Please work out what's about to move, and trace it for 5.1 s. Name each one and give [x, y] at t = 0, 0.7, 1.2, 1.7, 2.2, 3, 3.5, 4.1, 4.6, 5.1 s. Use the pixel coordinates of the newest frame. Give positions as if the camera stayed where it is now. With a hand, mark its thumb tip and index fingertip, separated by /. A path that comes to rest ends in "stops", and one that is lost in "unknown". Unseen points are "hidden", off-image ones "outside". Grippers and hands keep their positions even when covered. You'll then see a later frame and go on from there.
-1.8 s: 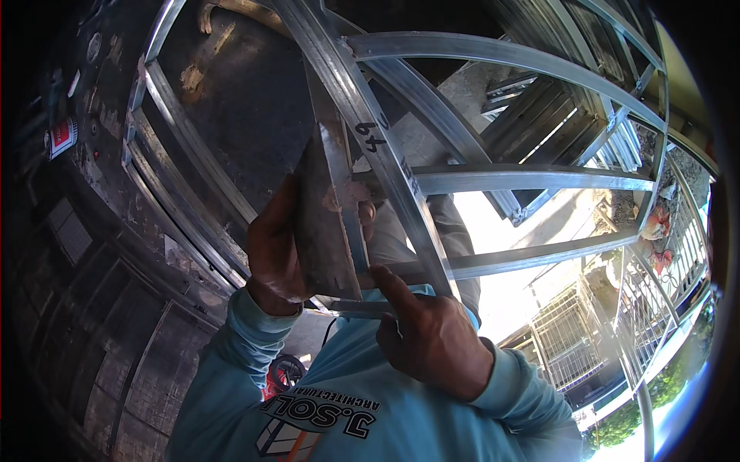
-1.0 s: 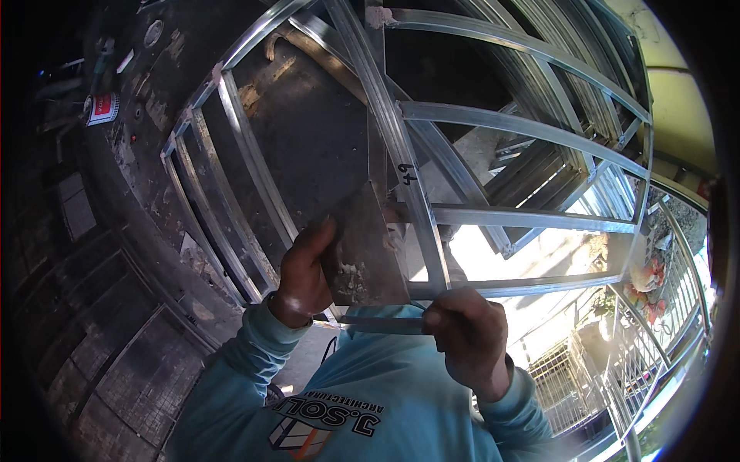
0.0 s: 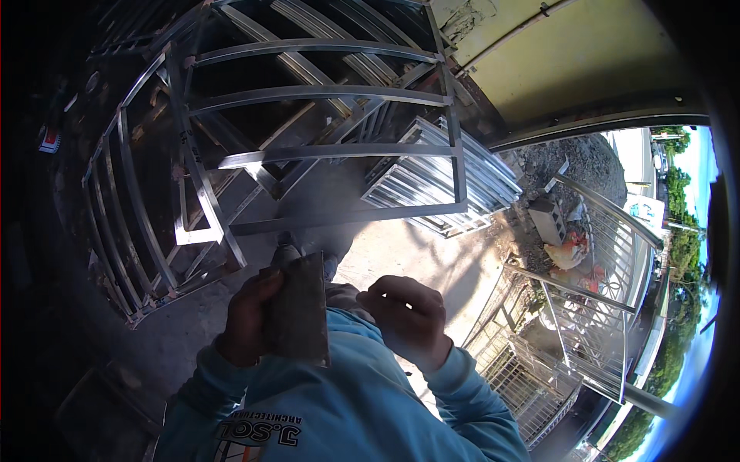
square metal putty scraper plate: [296, 310] [327, 214] [331, 156] [351, 139] [358, 145] [362, 144] [387, 98] stops
left hand: [276, 275]/[302, 273] [296, 209]/[299, 235] [316, 142]/[312, 140] [345, 131]/[343, 130] [351, 145]/[349, 146] [353, 140]/[346, 137] [373, 93]/[373, 93] [381, 99]/[380, 96] stops
right hand: [371, 306]/[365, 296] [509, 187]/[492, 188] [504, 152]/[493, 145] [453, 16]/[440, 12] [438, 10]/[423, 11] [453, 0]/outside [447, 9]/[426, 12] [455, 0]/[440, 1] [448, 11]/[428, 12] [461, 3]/outside

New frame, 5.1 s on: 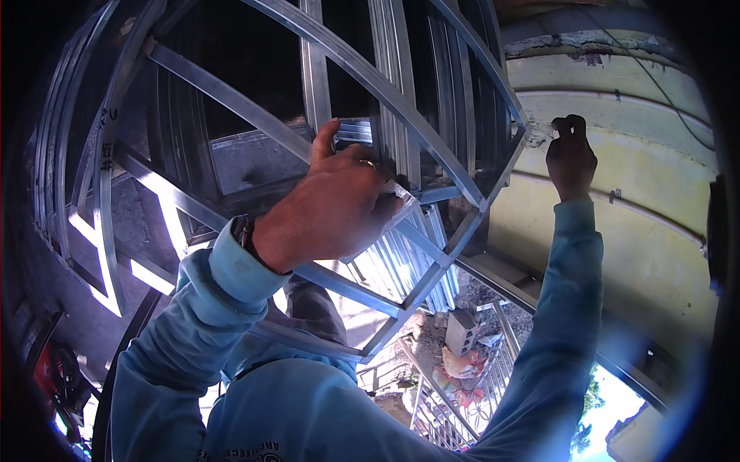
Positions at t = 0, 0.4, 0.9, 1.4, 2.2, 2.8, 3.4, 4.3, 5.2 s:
square metal putty scraper plate: [390, 208] [371, 212] [408, 321] [379, 366] [285, 395] [80, 367] [66, 356] hidden hidden
left hand: [385, 202]/[388, 191] [381, 192]/[378, 185] [410, 282]/[432, 277] [376, 339]/[398, 331] [270, 376]/[289, 361] [65, 375]/[67, 337] [59, 362]/[58, 328] unknown
right hand: [560, 141]/[555, 125] [546, 178]/[553, 155] [433, 305]/[454, 310] [404, 352]/[415, 355] [335, 370]/[317, 381] [161, 387]/[159, 386] [104, 341]/[100, 331] [30, 300]/[33, 290] unknown

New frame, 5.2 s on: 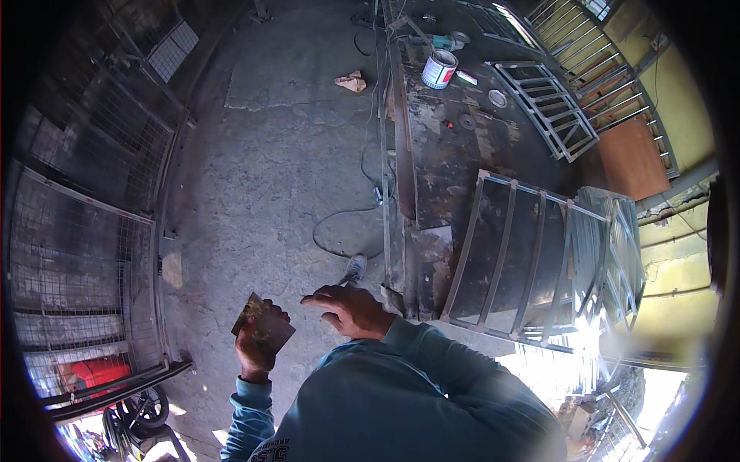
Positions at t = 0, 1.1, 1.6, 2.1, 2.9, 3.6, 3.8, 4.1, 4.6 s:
square metal putty scraper plate: [265, 325] [347, 94] [410, 107] [465, 128] [487, 139] [489, 101] [493, 96] [499, 87] [495, 105]
square metal putty scraper plate: [435, 244] [435, 244] [441, 266] [472, 147] [496, 186] [458, 75] [458, 77] [447, 115] [495, 127]
left hand: [250, 318]/[269, 301] [349, 81]/[359, 96] [415, 79]/[430, 110] [456, 124]/[473, 149] [491, 132]/[489, 147] [502, 99]/[500, 112] [506, 92]/[508, 109] [509, 81]/[517, 101] [506, 94]/[516, 117]
right hand: [317, 317]/[321, 310] [371, 167]/[376, 172] [431, 264]/[450, 293] [447, 155]/[461, 156] [492, 200]/[517, 214] [475, 90]/[512, 127] [479, 92]/[511, 127] [488, 139]/[498, 145] [523, 183]/[506, 114]

